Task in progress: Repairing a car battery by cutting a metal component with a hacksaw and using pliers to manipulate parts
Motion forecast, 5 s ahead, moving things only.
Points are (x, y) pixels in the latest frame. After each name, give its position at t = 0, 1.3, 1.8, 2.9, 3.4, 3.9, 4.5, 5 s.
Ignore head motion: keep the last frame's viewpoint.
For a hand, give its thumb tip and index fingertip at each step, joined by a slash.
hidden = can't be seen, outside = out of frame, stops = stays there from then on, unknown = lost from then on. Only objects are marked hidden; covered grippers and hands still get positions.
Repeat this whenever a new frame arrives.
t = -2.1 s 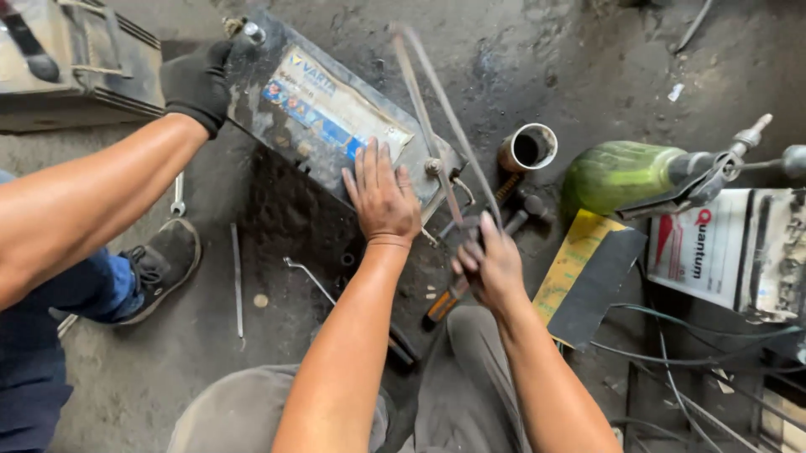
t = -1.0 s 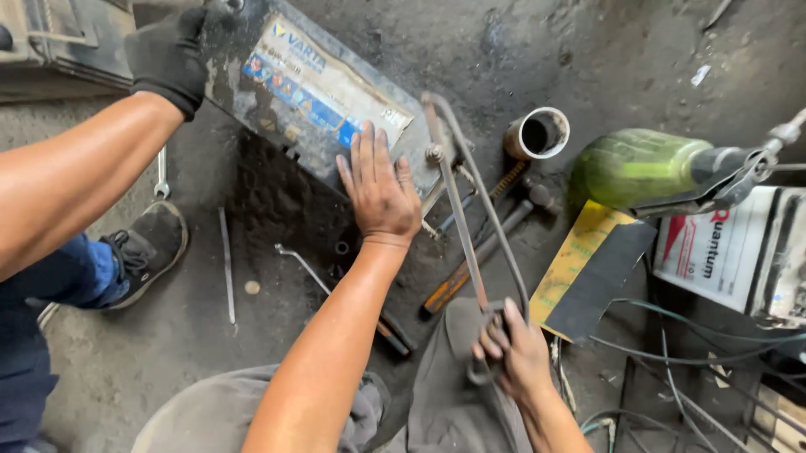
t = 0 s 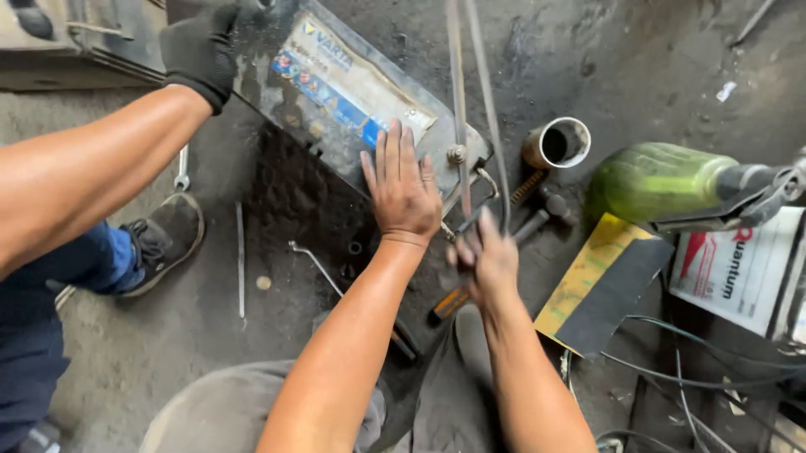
metal-frame hacksaw: (477, 126) (478, 124) (474, 118) (496, 223) (492, 199) (476, 127) (490, 166) (496, 215)
left hand: (429, 158)/(408, 128) (427, 153)/(406, 124) (426, 151)/(405, 121) (426, 152)/(406, 122) (428, 149)/(406, 118) (428, 150)/(405, 119) (421, 145)/(400, 114) (425, 142)/(402, 109)
right hand: (484, 212)/(464, 214) (471, 195)/(465, 214) (481, 190)/(479, 209) (512, 298)/(519, 321) (511, 277)/(506, 297) (489, 202)/(475, 219) (497, 235)/(505, 267) (515, 291)/(523, 317)

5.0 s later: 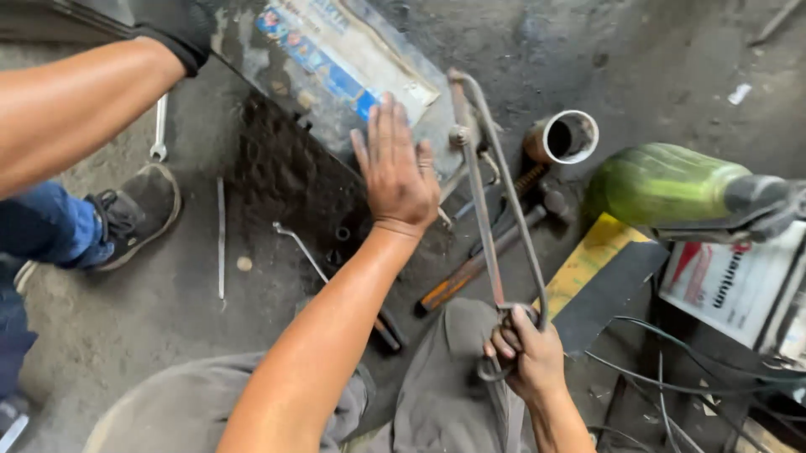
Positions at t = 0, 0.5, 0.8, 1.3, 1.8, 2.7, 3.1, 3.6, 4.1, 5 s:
metal-frame hacksaw: (496, 224) (489, 181) (489, 182) (502, 226) (486, 181) (480, 109) (474, 111) (475, 112) (475, 117) (489, 209)
left hand: (424, 144)/(400, 107) (422, 146)/(399, 111) (412, 141)/(389, 104) (419, 146)/(398, 111) (424, 140)/(397, 103) (417, 121)/(389, 90) (423, 126)/(383, 92) (424, 127)/(383, 95) (425, 128)/(386, 98) (416, 125)/(389, 91)
right hand: (513, 306)/(520, 334) (507, 263)/(511, 282) (507, 266)/(516, 300) (522, 304)/(525, 329) (495, 271)/(490, 297) (522, 202)/(480, 198) (519, 200)/(468, 198) (518, 201)/(470, 201) (518, 202)/(474, 203) (537, 279)/(505, 310)

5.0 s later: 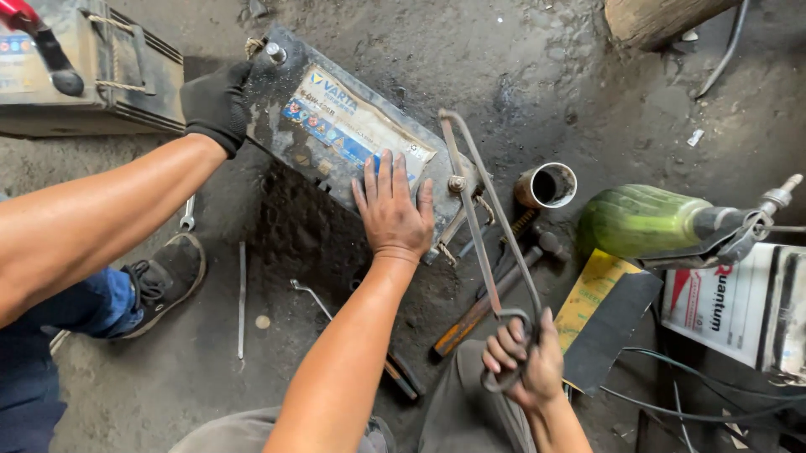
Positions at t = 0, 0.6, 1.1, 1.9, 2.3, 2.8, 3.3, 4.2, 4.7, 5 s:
metal-frame hacksaw: (496, 249) (479, 195) (470, 154) (470, 158) (476, 186) (474, 157) (471, 168) (472, 146) (468, 151) (500, 243)
right hand: (547, 310)/(521, 342) (530, 259)/(500, 290) (514, 221)/(484, 249) (505, 222)/(476, 253) (515, 250)/(494, 293) (505, 223)/(472, 249) (516, 233)/(484, 265) (512, 218)/(467, 234) (496, 216)/(485, 225) (536, 308)/(512, 316)

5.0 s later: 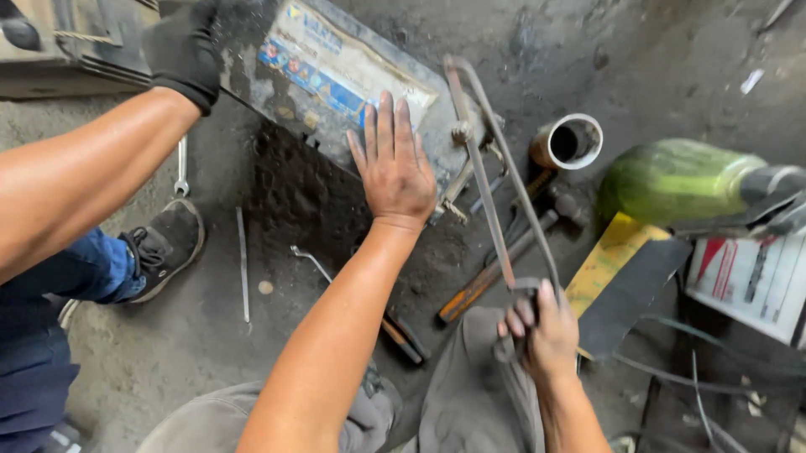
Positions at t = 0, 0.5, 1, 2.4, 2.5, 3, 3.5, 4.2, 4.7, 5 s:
metal-frame hacksaw: (509, 211) (488, 145) (479, 99) (490, 135) (512, 209) (498, 169) (481, 108) (514, 188) (511, 194) (484, 125)
right hand: (545, 282)/(519, 290) (510, 220)/(510, 244) (500, 168)/(497, 181) (507, 200)/(515, 228) (538, 286)/(539, 303) (524, 247)/(532, 270) (490, 182)/(487, 200) (539, 261)/(530, 270) (534, 273)/(541, 297) (500, 192)/(504, 219)

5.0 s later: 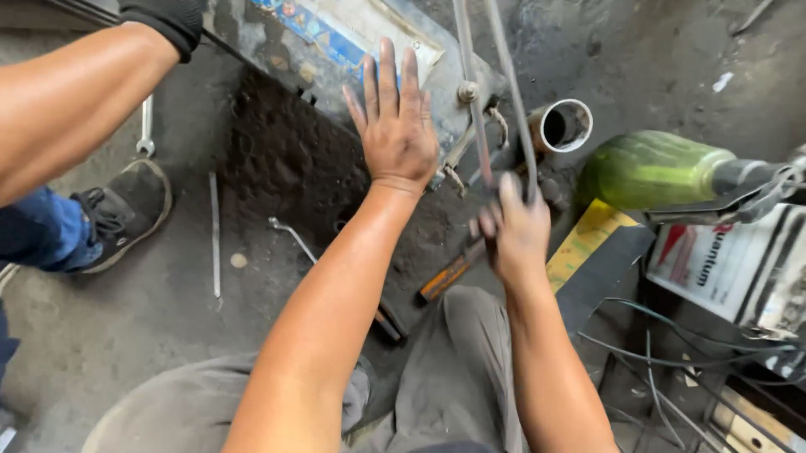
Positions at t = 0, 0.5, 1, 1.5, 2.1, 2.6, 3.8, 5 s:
metal-frame hacksaw: (496, 101) (513, 132) (520, 164) (519, 162) (498, 66) (500, 65) (506, 177) (495, 66)
left hand: (428, 91)/(411, 58) (428, 91)/(413, 55) (433, 89)/(413, 54) (437, 88)/(414, 49) (434, 87)/(417, 46) (435, 85)/(420, 45) (433, 87)/(420, 48) (430, 91)/(419, 51)
right hand: (506, 173)/(507, 202) (521, 204)/(528, 235) (537, 248)/(535, 259) (538, 243)/(543, 263) (501, 149)/(501, 167) (498, 136)/(496, 160) (514, 263)/(515, 287) (500, 147)/(504, 170)

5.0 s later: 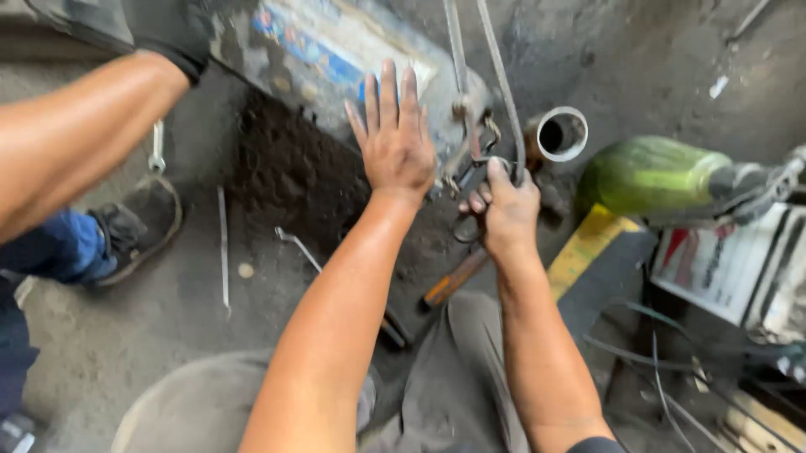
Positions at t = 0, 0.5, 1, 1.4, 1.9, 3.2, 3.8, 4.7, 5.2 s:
metal-frame hacksaw: (482, 86) (496, 135) (506, 176) (495, 168) (498, 166) (476, 67) (476, 67) (509, 189) (499, 140)
left hand: (424, 108)/(411, 72) (422, 105)/(404, 70) (429, 103)/(413, 65) (417, 106)/(405, 66) (428, 105)/(408, 71) (441, 96)/(405, 59) (433, 93)/(397, 59) (435, 103)/(397, 62) (431, 98)/(403, 56)
right hand: (492, 160)/(497, 182) (506, 206)/(518, 239) (523, 259)/(529, 282) (514, 250)/(526, 277) (517, 245)/(528, 269) (469, 242)/(466, 253) (476, 242)/(467, 250) (526, 266)/(520, 292) (512, 216)/(502, 253)

